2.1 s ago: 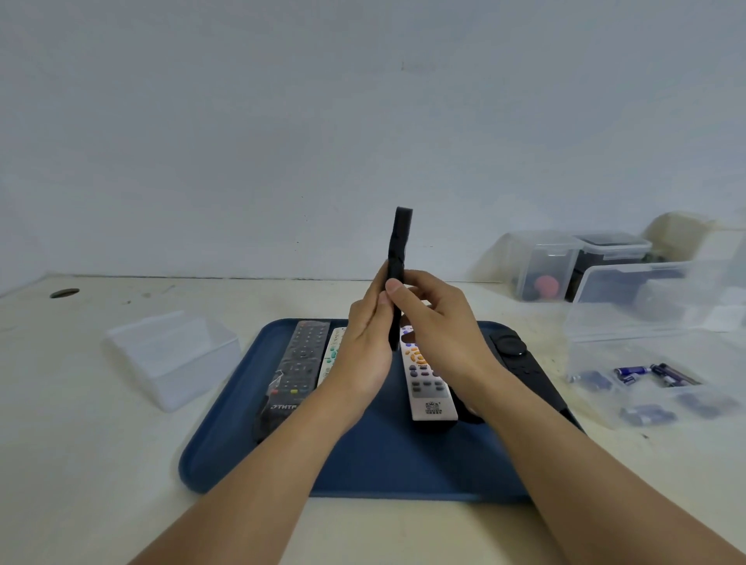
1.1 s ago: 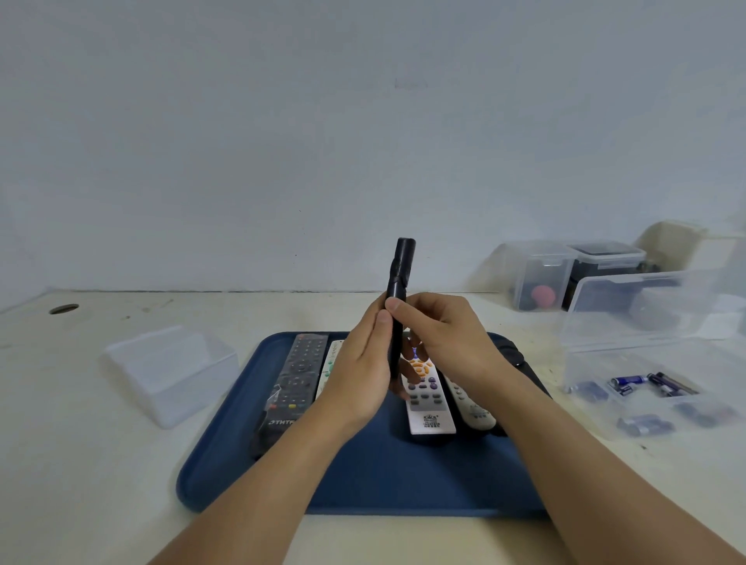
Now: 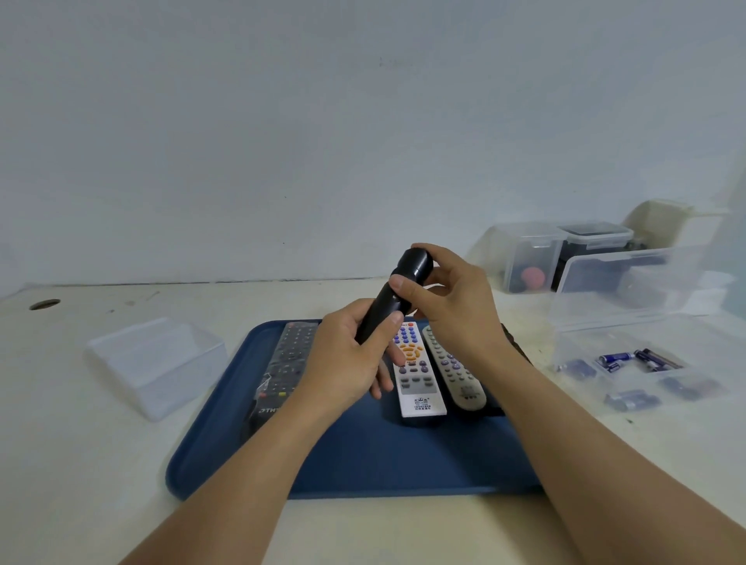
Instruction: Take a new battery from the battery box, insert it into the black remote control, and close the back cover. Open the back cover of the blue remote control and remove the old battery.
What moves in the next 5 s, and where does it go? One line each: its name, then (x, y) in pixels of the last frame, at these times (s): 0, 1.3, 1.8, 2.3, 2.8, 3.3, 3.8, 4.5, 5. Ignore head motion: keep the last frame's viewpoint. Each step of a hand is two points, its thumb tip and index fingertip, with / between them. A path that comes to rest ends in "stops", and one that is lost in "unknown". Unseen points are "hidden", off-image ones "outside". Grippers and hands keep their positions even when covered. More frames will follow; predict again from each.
slim black remote control: (394, 297) (371, 407) stops
blue and white remote control: hidden (330, 324) (378, 299) (384, 316) (363, 316) (368, 307) (356, 309) (362, 311) (354, 308)
blue battery cover: hidden hidden (369, 331) (372, 347) (368, 343) (440, 362) hidden hidden hidden
purple battery: hidden hidden hidden hidden hidden (378, 332) hidden hidden (372, 310)
purple battery: hidden hidden hidden hidden hidden (368, 333) hidden hidden (362, 319)
left hand: (396, 311)/(404, 307) (333, 348)/(320, 352) (373, 287)/(386, 276) (379, 310)/(389, 301) (367, 307)/(387, 302) (357, 295)/(389, 300) (354, 290)/(384, 287) (357, 293)/(379, 291) (354, 293)/(376, 288)
right hand: (397, 277)/(410, 249) (383, 317)/(394, 329) (391, 263)/(377, 273) (393, 283)/(385, 289) (366, 307)/(374, 267) (431, 347)/(438, 343) (378, 327)/(373, 319) (380, 314)/(372, 312) (371, 297)/(375, 282)

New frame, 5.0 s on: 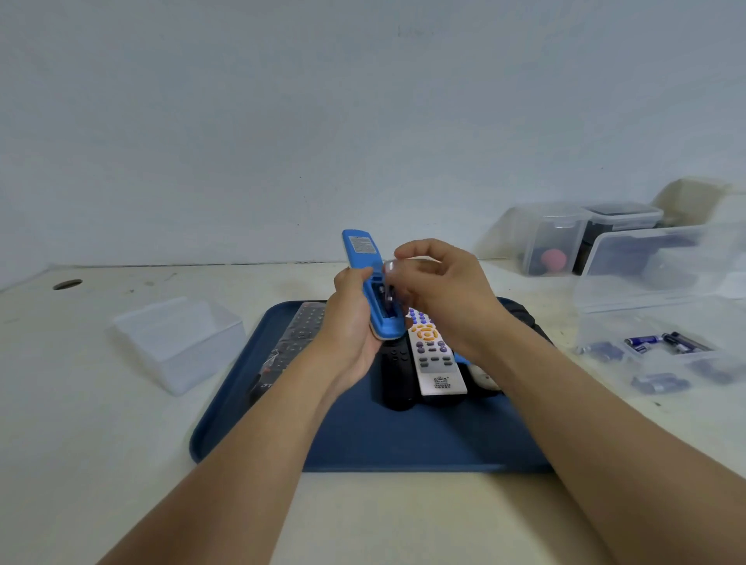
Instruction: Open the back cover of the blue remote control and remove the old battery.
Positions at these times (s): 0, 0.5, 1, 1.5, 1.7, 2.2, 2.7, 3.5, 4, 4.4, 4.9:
blue and white remote control: (373, 285) (410, 286) (371, 294) (388, 309) (391, 313) (396, 323) (392, 316) (400, 315) (420, 325) (448, 336) (166, 287)
purple battery: (380, 298) (381, 320) (364, 249) (390, 267) (391, 269) hidden hidden (421, 269) (509, 299) hidden hidden
left hand: (371, 272)/(394, 267) (406, 293)/(411, 265) (373, 258)/(382, 265) (381, 265)/(404, 282) (384, 270)/(404, 290) (396, 280)/(410, 296) (392, 278)/(404, 287) (398, 275)/(419, 272) (422, 279)/(438, 281) (450, 287)/(470, 300) (207, 251)/(193, 260)
right hand: (389, 275)/(394, 260) (419, 237)/(429, 261) (382, 285)/(405, 307) (403, 271)/(411, 268) (401, 269)/(408, 270) (414, 266)/(406, 263) (403, 267)/(399, 263) (409, 276)/(418, 264) (486, 274)/(487, 262) outside/(709, 261) (261, 323)/(240, 320)

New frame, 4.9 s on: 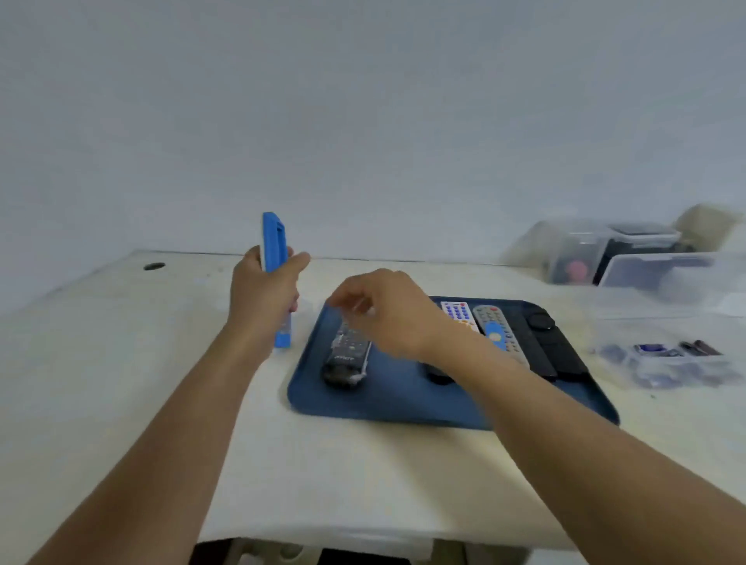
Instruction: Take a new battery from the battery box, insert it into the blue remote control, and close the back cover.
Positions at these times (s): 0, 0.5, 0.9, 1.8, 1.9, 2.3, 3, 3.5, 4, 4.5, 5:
blue and white remote control: (276, 277) (224, 317) (220, 320) (223, 324) (223, 330) (282, 293) (421, 322) (439, 330) (438, 328) (439, 318) (428, 322)
dark blue battery: hidden (272, 330) (272, 330) (280, 295) (296, 291) (376, 282) (449, 288) (455, 285) (440, 295) (435, 291) (430, 288)
dark blue battery: hidden (262, 335) (262, 335) (280, 306) (298, 301) (390, 305) (447, 285) (486, 272) (476, 278) (473, 283) (471, 287)
small translucent white battery box: (280, 311) (264, 304) (262, 304) (269, 319) stops
left hand: (307, 252)/(295, 258) (255, 318)/(233, 294) (249, 317)/(228, 286) (247, 315)/(230, 296) (250, 314)/(230, 306) (295, 253)/(295, 266) (437, 281)/(449, 307) (444, 286)/(463, 313) (441, 276)/(459, 307) (451, 264)/(462, 283) (434, 272)/(446, 291)
right hand: (346, 309)/(330, 305) (324, 325)/(291, 329) (291, 328)/(271, 308) (280, 288)/(276, 280) (300, 280)/(292, 274) (376, 279)/(369, 269) (448, 276)/(446, 286) (451, 266)/(450, 273) (436, 274)/(441, 278) (439, 267)/(434, 282) (464, 264)/(456, 260)

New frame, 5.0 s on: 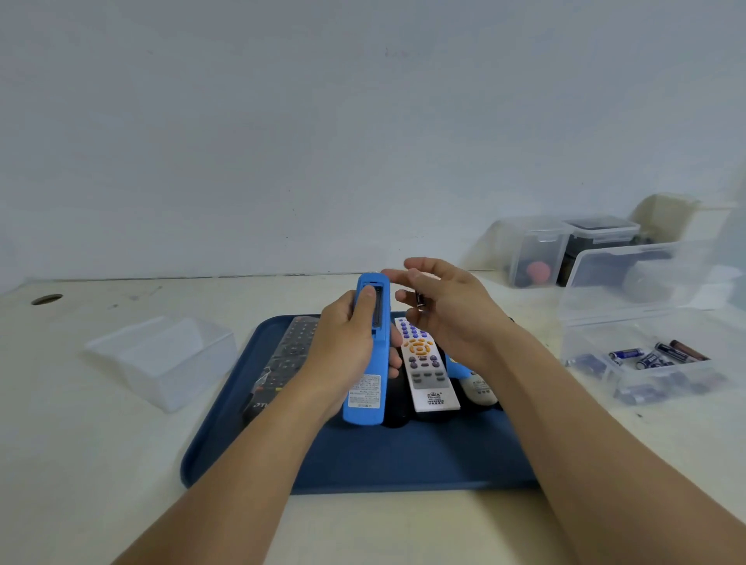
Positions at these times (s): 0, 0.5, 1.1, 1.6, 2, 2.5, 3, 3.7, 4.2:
blue and white remote control: (371, 348) (369, 341) (368, 336) (386, 347) (379, 343) (382, 347) (382, 346) (379, 338) (378, 329)
blue battery cover: (458, 368) (458, 368) (458, 368) (458, 368) (458, 368) (457, 356) (417, 292) (390, 293) (374, 288)
dark blue battery: (368, 306) (362, 302) (366, 299) (371, 296) (374, 294) (380, 297) (384, 302) (369, 285) hidden
dark blue battery: (420, 301) (402, 283) (358, 300) (388, 304) (383, 294) (389, 297) (394, 304) (380, 306) hidden
left hand: (373, 286)/(390, 307) (350, 274)/(388, 318) (348, 291)/(370, 297) (382, 295)/(394, 306) (386, 302)/(394, 301) (389, 308)/(398, 305) (372, 285)/(412, 315) (380, 288)/(385, 298) (404, 283)/(378, 278)
right hand: (410, 273)/(402, 269) (401, 265)/(394, 264) (366, 308)/(364, 309) (382, 303)/(390, 280) (436, 349)/(426, 308) (449, 376)/(430, 336) (417, 277)/(416, 268) (395, 286)/(406, 303) (382, 289)/(384, 312)

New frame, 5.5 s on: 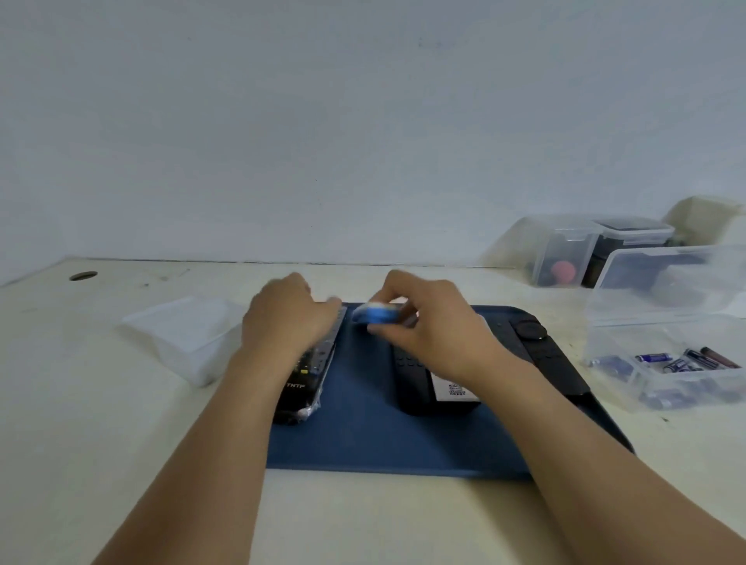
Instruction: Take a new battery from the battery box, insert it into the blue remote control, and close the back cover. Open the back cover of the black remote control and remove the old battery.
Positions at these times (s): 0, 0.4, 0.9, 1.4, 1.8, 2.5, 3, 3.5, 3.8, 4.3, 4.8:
blue and white remote control: (377, 315) (364, 354) (371, 387) stops
plastic-wrapped black remote control: (309, 367) (326, 331) (375, 294) (384, 303) (388, 307) (377, 302) (381, 303) (370, 302) (367, 302) (359, 307) (366, 299)
black battery cover: hidden hidden (381, 325) (391, 336) (395, 337) (459, 322) (459, 332) (458, 344) (458, 352) stops
left hand: (334, 296)/(310, 296) (338, 302)/(330, 321) (362, 263)/(389, 265) (375, 271)/(396, 286) (376, 277)/(399, 290) (379, 274)/(388, 283) (374, 262)/(406, 286) (368, 279)/(380, 274) (367, 282)/(382, 277) (366, 293)/(374, 292) (360, 277)/(375, 273)
right hand: (373, 324)/(382, 310) (349, 372)/(360, 352) (369, 322)/(383, 277) (382, 309)/(380, 295) (384, 310)/(382, 300) (471, 303)/(478, 299) (406, 321)/(399, 312) (394, 316)/(382, 311) (394, 313)/(378, 308) (385, 316)/(375, 314) (408, 289)/(387, 291)

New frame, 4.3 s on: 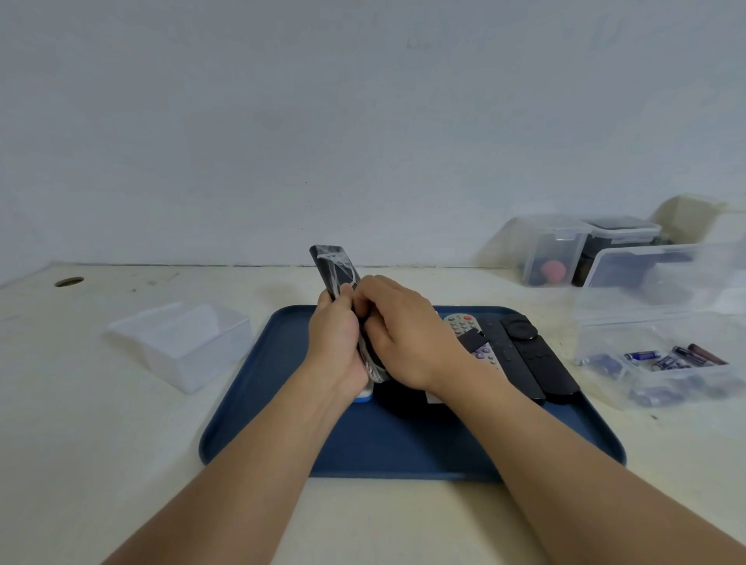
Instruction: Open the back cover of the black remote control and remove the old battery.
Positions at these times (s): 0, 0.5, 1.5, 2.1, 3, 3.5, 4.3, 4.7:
plastic-wrapped black remote control: (349, 310) (356, 302) (345, 294) (332, 265) (388, 336) (395, 344) (397, 355) (404, 352)
purple and white battery: (375, 332) (374, 329) (365, 318) (382, 275) (400, 274) hidden hidden hidden
left hand: (356, 296)/(364, 295) (349, 280)/(365, 275) (331, 272)/(348, 266) (335, 262)/(334, 252) (404, 291)/(413, 297) (400, 283)/(424, 274) (405, 286)/(432, 281) (407, 287)/(429, 282)
right hand: (375, 319)/(365, 317) (398, 291)/(377, 293) (378, 293)/(380, 279) (403, 263)/(392, 290) (429, 266)/(426, 259) (417, 270)/(420, 265) (419, 276)/(409, 264) (437, 275)/(429, 264)

